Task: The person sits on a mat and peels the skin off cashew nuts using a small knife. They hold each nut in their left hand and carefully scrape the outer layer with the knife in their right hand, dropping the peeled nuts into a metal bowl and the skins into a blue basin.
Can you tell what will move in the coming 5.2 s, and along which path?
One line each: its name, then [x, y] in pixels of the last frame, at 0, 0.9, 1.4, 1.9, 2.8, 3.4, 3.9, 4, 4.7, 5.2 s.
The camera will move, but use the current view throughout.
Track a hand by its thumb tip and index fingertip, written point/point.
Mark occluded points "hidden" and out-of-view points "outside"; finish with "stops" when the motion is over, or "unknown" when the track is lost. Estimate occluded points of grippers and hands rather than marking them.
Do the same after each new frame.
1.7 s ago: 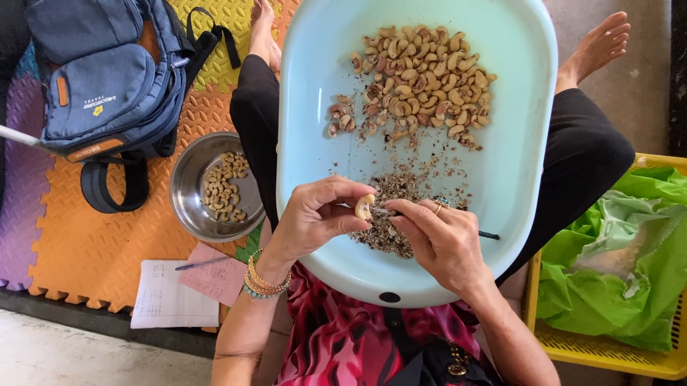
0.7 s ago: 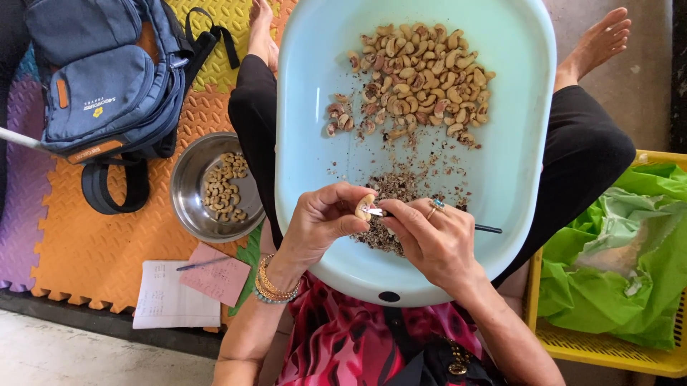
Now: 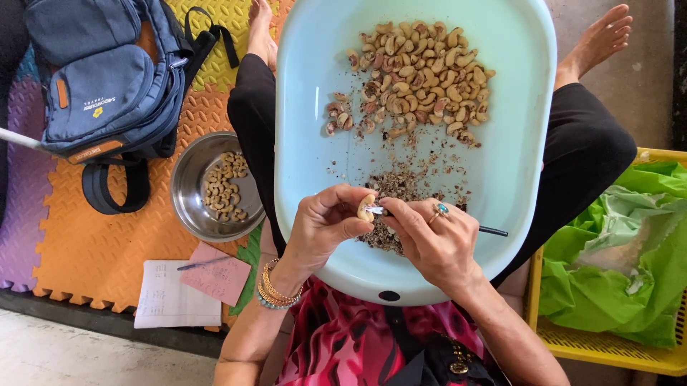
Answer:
right hand: [394, 213]/[385, 200] [395, 209]/[389, 202] [398, 212]/[385, 215] [398, 211]/[389, 202] [397, 209]/[388, 202] [398, 207]/[389, 200] [395, 204]/[386, 197] [395, 204]/[385, 198] [397, 210]/[386, 200] [394, 212]/[388, 203]

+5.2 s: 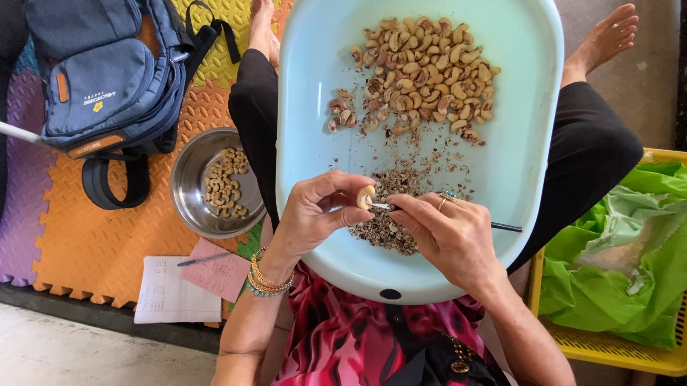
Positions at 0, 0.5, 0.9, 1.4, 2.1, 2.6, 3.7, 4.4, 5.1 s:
left hand: [373, 218]/[372, 184] [369, 215]/[370, 184] [369, 215]/[370, 184] [369, 219]/[371, 187] [368, 226]/[370, 195] [366, 226]/[373, 196] [368, 227]/[369, 193] [358, 201]/[360, 186] [358, 197]/[358, 181]
right hand: [397, 209]/[392, 200] [400, 207]/[393, 194] [399, 206]/[392, 197] [397, 210]/[387, 201] [401, 208]/[393, 201] [401, 210]/[385, 212] [397, 215]/[389, 202] [400, 211]/[389, 202] [402, 205]/[394, 194]

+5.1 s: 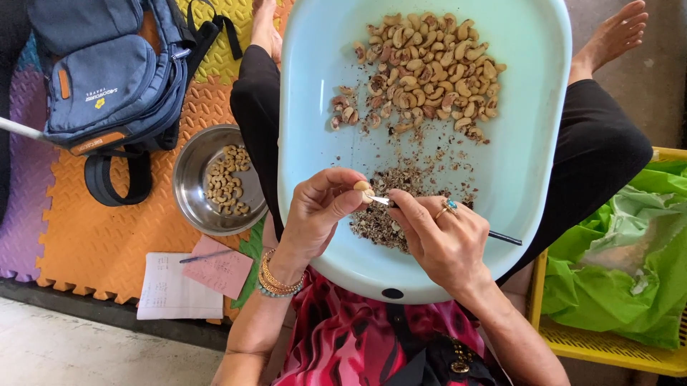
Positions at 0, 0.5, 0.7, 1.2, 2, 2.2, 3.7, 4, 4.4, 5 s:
left hand: [360, 195]/[360, 179] [357, 192]/[360, 175] [355, 191]/[360, 174] [365, 200]/[368, 174] [364, 197]/[366, 177] [367, 199]/[365, 179] [362, 196]/[371, 180] stops

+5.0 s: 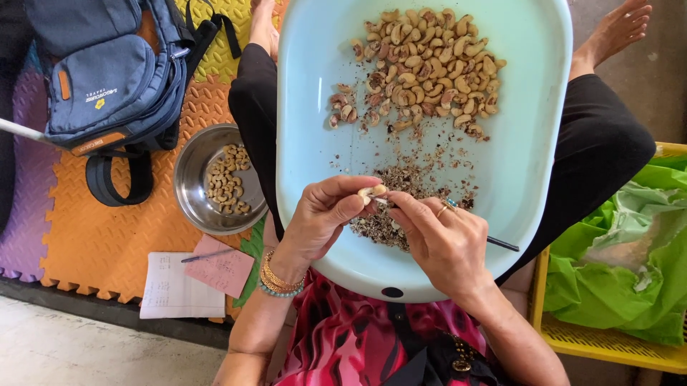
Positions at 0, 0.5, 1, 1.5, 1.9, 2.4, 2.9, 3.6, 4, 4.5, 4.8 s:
left hand: [360, 200]/[371, 179] [362, 197]/[368, 172] [361, 198]/[369, 174] [363, 199]/[369, 172] [367, 203]/[371, 173] [361, 196]/[373, 173] [365, 204]/[376, 176] [377, 207]/[371, 173] [375, 205]/[372, 174] [370, 214]/[374, 180] [369, 214]/[375, 180]

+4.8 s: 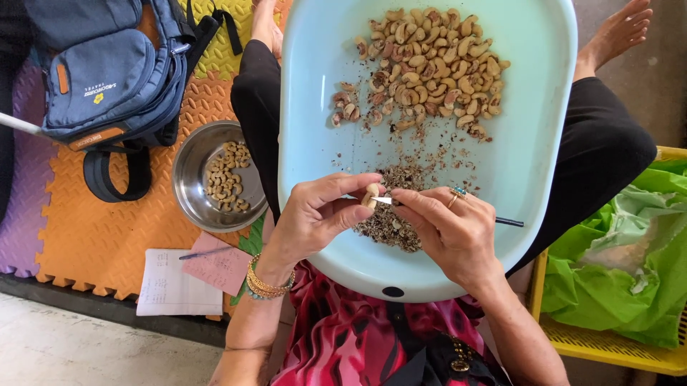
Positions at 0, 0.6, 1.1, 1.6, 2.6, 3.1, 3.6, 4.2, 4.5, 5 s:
left hand: [371, 212]/[377, 178] [368, 212]/[376, 180] [367, 213]/[373, 178] [371, 209]/[372, 175] [371, 208]/[375, 176] [369, 209]/[379, 179] [368, 211]/[371, 180] [366, 218]/[372, 190] [363, 217]/[371, 191] [371, 201]/[376, 188]

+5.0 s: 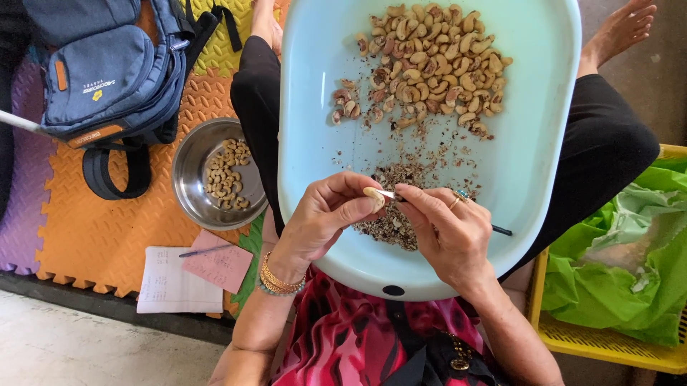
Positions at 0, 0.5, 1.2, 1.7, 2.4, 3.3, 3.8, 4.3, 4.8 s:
cashew nut: [375, 197] [369, 190] [373, 191] [371, 187] [374, 187] [376, 185] [376, 182] [373, 184] [371, 192]
left hand: [371, 200]/[377, 187] [361, 186]/[370, 179] [368, 189]/[375, 181] [367, 190]/[369, 180] [365, 190]/[370, 180] [365, 193]/[376, 171] [367, 193]/[378, 169] [365, 196]/[375, 172] [363, 205]/[373, 178]

